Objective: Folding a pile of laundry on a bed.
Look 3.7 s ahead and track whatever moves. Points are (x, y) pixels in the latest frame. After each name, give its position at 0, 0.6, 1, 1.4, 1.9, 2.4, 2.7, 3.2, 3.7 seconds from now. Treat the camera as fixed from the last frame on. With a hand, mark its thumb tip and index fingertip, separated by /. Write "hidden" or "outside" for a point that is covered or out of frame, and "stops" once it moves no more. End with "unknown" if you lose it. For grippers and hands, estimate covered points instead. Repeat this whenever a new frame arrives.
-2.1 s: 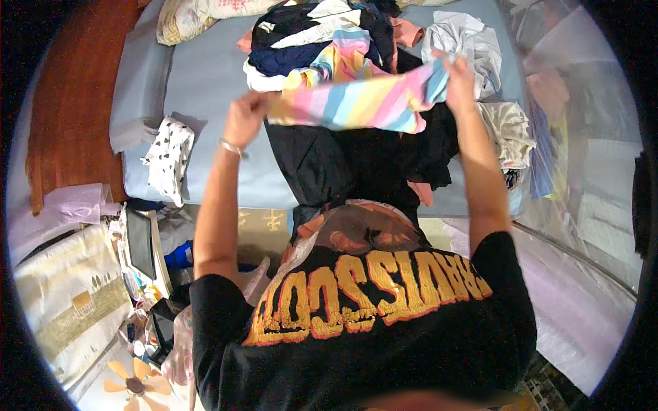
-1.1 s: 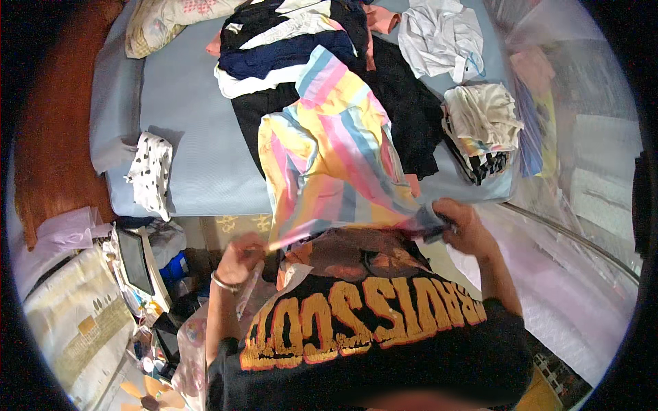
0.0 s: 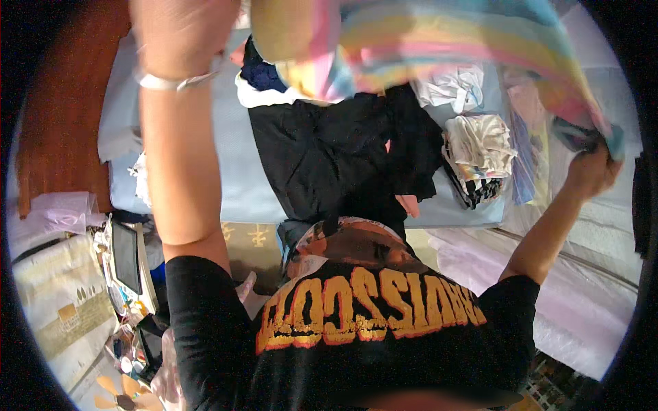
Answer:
pastel rainbow striped shirt: (422, 43) (360, 161) (357, 152) (361, 148) (361, 146) (360, 148) (360, 148) (354, 153) (360, 146)
right hand: (601, 132)/(603, 127) (451, 260)/(446, 254) (422, 236)/(424, 226) (428, 251)/(423, 241) (431, 243)/(427, 233) (430, 232)/(426, 222) (422, 229)/(417, 219) (423, 228)/(418, 219) (426, 230)/(425, 222)

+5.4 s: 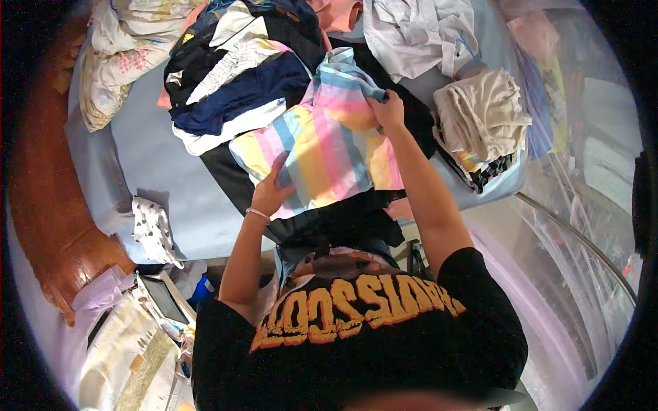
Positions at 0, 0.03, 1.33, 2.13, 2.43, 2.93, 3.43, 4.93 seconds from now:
pastel rainbow striped shirt: (324, 149) (322, 150) (319, 165) (324, 207) (314, 226) (355, 200) (277, 229) (289, 191)
left hand: (291, 184)/(282, 170) (290, 188)/(281, 173) (302, 217)/(294, 199) (304, 223)/(295, 210) (286, 249)/(285, 243) (307, 144)/(309, 135) (211, 220)/(212, 218) (233, 208)/(230, 206)
right hand: (372, 102)/(380, 96) (373, 101)/(382, 95) (433, 131)/(434, 105) (448, 179)/(451, 157) (449, 173)/(452, 150) (447, 205)/(453, 188) (469, 210)/(475, 200) (351, 179)/(359, 155)

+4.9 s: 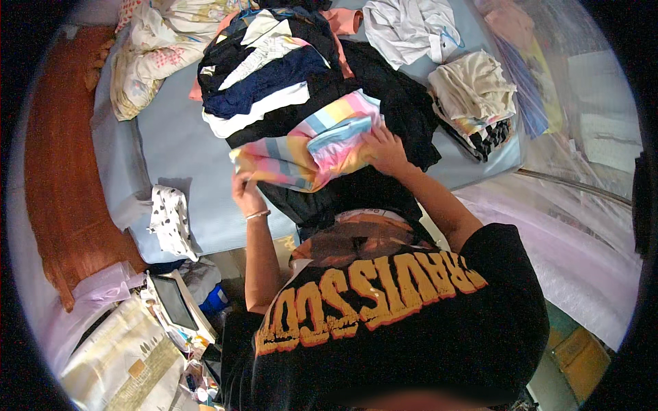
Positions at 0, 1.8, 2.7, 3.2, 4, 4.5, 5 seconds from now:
pastel rainbow striped shirt: (314, 144) (503, 85) (485, 79) stops
navy blue shorts: (265, 82) (265, 82) (289, 154) (310, 162) (281, 193) (270, 135) (291, 124)
left hand: (257, 178)/(255, 174) (283, 127)/(276, 124) (336, 186)/(336, 183) (303, 188)/(301, 171) (278, 177)/(275, 168) (180, 121)/(172, 117) (240, 110)/(219, 115)
right hand: (367, 153)/(372, 129) (535, 92)/(538, 86) (352, 143)/(357, 139) (378, 153)/(380, 136) (354, 185)/(343, 175) (389, 50)/(396, 34) (371, 104)/(385, 80)

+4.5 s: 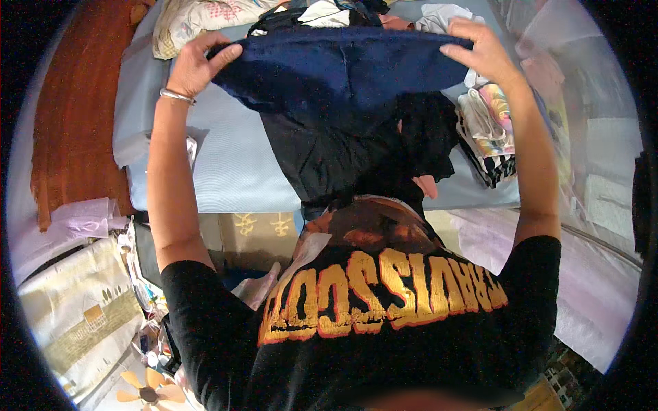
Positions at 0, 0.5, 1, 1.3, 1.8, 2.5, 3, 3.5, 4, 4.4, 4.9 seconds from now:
navy blue shorts: (342, 72) (356, 71) (366, 128) (380, 122) (381, 127) (324, 129) (345, 100) (346, 136) (343, 146) (339, 163) (320, 145)
left hand: (240, 51)/(230, 47) (297, 63)/(274, 62) (331, 157)/(328, 149) (382, 164)/(383, 158) (333, 130)/(344, 115) (260, 108)/(294, 88) (324, 141)/(306, 124) (338, 156)/(335, 139) (328, 136)/(338, 125) (342, 157)/(354, 144) (301, 137)/(298, 132)
right hand: (444, 53)/(452, 43) (419, 91)/(435, 75) (358, 168)/(357, 164) (359, 146)/(358, 142) (357, 161)/(352, 155) (392, 113)/(396, 100) (402, 81)/(401, 60) (358, 108)/(346, 94) (370, 138)/(360, 122) (354, 156)/(341, 144) (354, 150)/(353, 139)

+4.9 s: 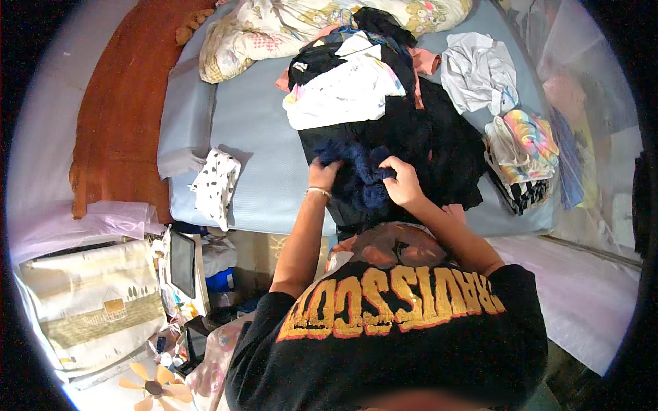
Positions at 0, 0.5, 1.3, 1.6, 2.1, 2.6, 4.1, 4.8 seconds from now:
pastel rainbow striped shirt: (534, 138) (534, 138) (534, 138) (534, 138) (534, 138) (534, 138) (534, 138) (538, 110)
navy blue shorts: (357, 173) (365, 183) (365, 191) (373, 203) (352, 162) (347, 121) (274, 209) (274, 209)
folded cream shorts: (506, 148) (506, 148) (506, 148) (506, 148) (506, 148) (506, 148) (502, 145) (523, 111)
left hand: (340, 165)/(337, 161) (340, 185)/(337, 180) (314, 225)/(315, 214) (334, 242)/(341, 213) (283, 152)/(295, 136) (329, 125)/(324, 125) (283, 250)/(282, 248) (361, 176)/(359, 169)
right hand: (387, 177)/(386, 167) (391, 178)/(389, 169) (440, 215)/(433, 209) (415, 225)/(402, 208) (416, 168)/(396, 138) (376, 122)/(378, 120) (509, 145)/(524, 127) (537, 134)/(539, 123)

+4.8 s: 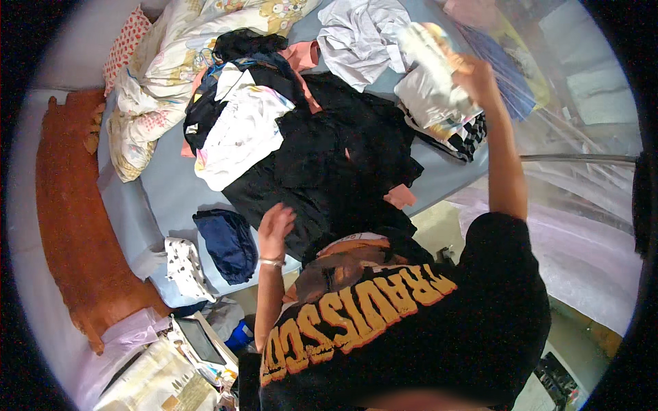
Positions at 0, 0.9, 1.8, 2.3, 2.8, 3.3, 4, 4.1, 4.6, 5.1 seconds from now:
pastel rainbow striped shirt: (444, 49) (415, 75) (439, 93) stops
folded cream shorts: (427, 58) (270, 220) (203, 247) (221, 233) stops
white shorts with pastel trim: (242, 134) (242, 134) (242, 134) (242, 134) (214, 119) (262, 168) (257, 262) (277, 290) (236, 323) (215, 316)
left hand: (285, 219)/(282, 208) (254, 229)/(258, 209) (223, 261)/(228, 255) (267, 210)/(256, 209) (263, 118)/(255, 110) (331, 201)/(330, 201) (316, 225)/(324, 210) (296, 214)/(305, 199) (223, 219)/(205, 197) (249, 166)/(241, 168)
right hand: (453, 78)/(451, 62) (463, 78)/(454, 65) (406, 154)/(407, 140) (358, 176)/(358, 147) (350, 189)/(351, 159) (344, 176)/(343, 148) (358, 245)/(354, 236) (372, 235)/(367, 226) (393, 141)/(396, 127) (307, 159)/(308, 146)

